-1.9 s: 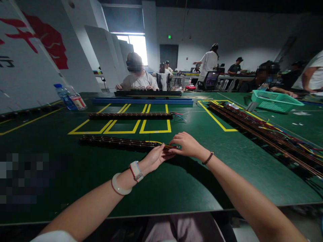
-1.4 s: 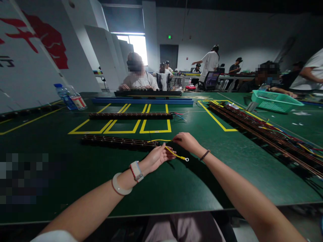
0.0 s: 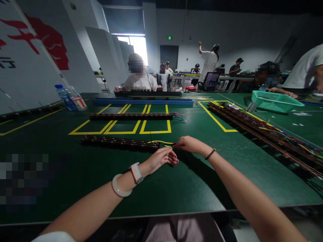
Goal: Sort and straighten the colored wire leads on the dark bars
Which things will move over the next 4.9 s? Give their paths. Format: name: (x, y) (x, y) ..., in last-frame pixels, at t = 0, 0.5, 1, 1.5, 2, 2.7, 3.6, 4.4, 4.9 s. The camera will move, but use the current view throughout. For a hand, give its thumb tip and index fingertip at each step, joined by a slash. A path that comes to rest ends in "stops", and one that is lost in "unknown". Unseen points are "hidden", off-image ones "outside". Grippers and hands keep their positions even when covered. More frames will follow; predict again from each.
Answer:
left hand: (172, 149)/(175, 156) (173, 150)/(177, 160) (168, 145)/(175, 148) (166, 145)/(171, 147) (167, 145)/(171, 149) (167, 146)/(171, 150) (174, 150)/(175, 163) (179, 201)/(178, 217) (175, 158)/(175, 171)
right hand: (177, 148)/(174, 149) (170, 150)/(168, 141) (171, 145)/(167, 145) (169, 154)/(169, 148) (174, 145)/(171, 145) (175, 142)/(175, 141) (180, 148)/(172, 143) (166, 157)/(167, 156) (167, 148)/(168, 141)

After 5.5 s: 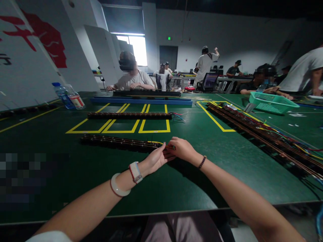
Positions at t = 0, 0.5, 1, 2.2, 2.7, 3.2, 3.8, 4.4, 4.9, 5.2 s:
short dark bar with yellow wire leads: (122, 142) (124, 143) (124, 143) (124, 144) (123, 144) (116, 132) (115, 121) stops
left hand: (166, 144)/(172, 148) (168, 147)/(173, 151) (167, 147)/(172, 153) (162, 143)/(155, 149) (136, 132)/(137, 139) (135, 132)/(137, 132) (135, 132)/(137, 133) (137, 133)/(139, 134) stops
right hand: (168, 148)/(170, 149) (172, 142)/(171, 143) (162, 137)/(159, 137) (177, 140)/(176, 137) (156, 154)/(159, 143) (146, 134)/(151, 131) (143, 121)/(146, 115) (222, 127)/(225, 123) (251, 138)/(259, 137) (248, 136)/(257, 136)

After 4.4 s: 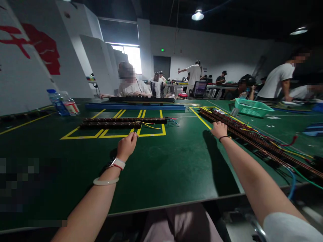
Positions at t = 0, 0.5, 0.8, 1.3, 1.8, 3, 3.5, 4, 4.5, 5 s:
long dark bar with blue and green wire leads: hidden (250, 139) (248, 137) (249, 133) (250, 120) (129, 136) (114, 138) (116, 139) stops
left hand: (136, 135)/(138, 137) (136, 134)/(137, 136) (137, 135)/(137, 136) (139, 136)/(139, 138) (139, 137)/(140, 140) (130, 136)/(134, 135) (129, 136)/(134, 135) (149, 137)/(152, 142) (181, 142)/(181, 153) (175, 147)/(179, 155)
right hand: (212, 129)/(214, 125) (237, 138)/(243, 137) (234, 136)/(242, 136) (236, 130)/(244, 129) (237, 116)/(245, 114) (136, 138)/(141, 135) (138, 140)/(138, 134) (172, 149)/(172, 137) (176, 151)/(175, 141) (177, 151)/(173, 146)

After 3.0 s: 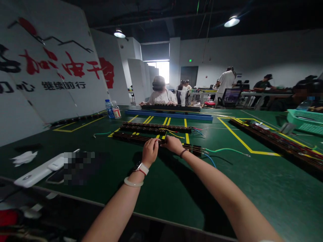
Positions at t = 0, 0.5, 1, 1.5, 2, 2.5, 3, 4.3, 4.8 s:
long dark bar with blue and green wire leads: (155, 142) (144, 142) stops
left hand: (157, 142)/(160, 141) (157, 142)/(160, 142) (174, 146)/(176, 151) (207, 157)/(206, 170) (200, 161)/(204, 172) (196, 157)/(200, 162) (197, 158)/(200, 159) (195, 158)/(200, 163) (195, 162)/(194, 170)
right hand: (161, 144)/(166, 142) (163, 146)/(163, 141) (196, 162)/(196, 149) (200, 165)/(199, 154) (201, 166)/(197, 159) (199, 163)/(196, 162) (201, 166)/(196, 168) (199, 152)/(196, 148) (201, 158)/(197, 155)

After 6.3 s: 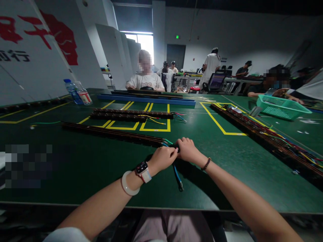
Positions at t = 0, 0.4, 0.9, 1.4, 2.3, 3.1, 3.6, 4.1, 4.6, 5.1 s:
left hand: (177, 150)/(174, 158) (176, 147)/(178, 155) (175, 147)/(180, 149) (175, 146)/(179, 149) (173, 146)/(176, 152) (173, 148)/(169, 155) (174, 147)/(169, 154) (179, 151)/(173, 158) (178, 146)/(177, 155) (176, 146)/(176, 149)
right hand: (176, 152)/(177, 145) (178, 148)/(178, 147) (178, 153)/(176, 150) (179, 152)/(173, 149) (176, 138)/(173, 139) (182, 145)/(178, 143) (176, 146)/(174, 138) (174, 151)/(175, 138) (176, 148)/(178, 140) (179, 148)/(178, 147)

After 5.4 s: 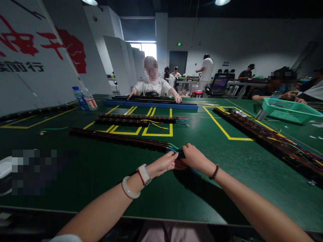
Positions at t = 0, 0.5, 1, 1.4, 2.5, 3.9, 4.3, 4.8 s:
left hand: (180, 154)/(181, 156) (180, 152)/(181, 156) (178, 151)/(181, 157) (179, 153)/(182, 161) (178, 153)/(179, 161) (182, 156)/(177, 166) (180, 153)/(183, 159) (179, 151)/(180, 155)
right hand: (183, 158)/(184, 153) (183, 155)/(181, 156) (185, 158)/(181, 158) (184, 147)/(181, 149) (186, 150)/(182, 149) (178, 159)/(181, 147) (183, 154)/(182, 152) (180, 158)/(177, 156)

